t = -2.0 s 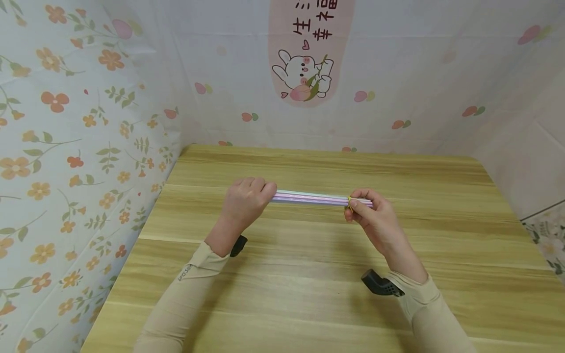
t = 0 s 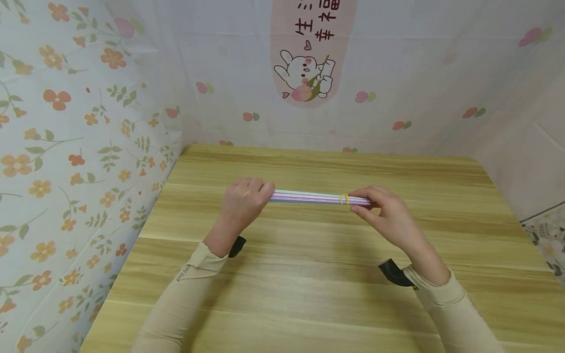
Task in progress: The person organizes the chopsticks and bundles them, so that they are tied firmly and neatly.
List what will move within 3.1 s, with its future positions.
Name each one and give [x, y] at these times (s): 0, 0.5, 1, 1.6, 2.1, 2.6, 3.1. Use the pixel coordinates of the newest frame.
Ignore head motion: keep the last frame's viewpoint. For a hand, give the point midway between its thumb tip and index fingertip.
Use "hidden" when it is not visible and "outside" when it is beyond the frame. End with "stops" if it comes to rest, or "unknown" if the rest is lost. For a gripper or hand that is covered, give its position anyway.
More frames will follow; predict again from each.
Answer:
right hand: [353, 206] [353, 206] [351, 206] [340, 207] [336, 207] [348, 203] unknown

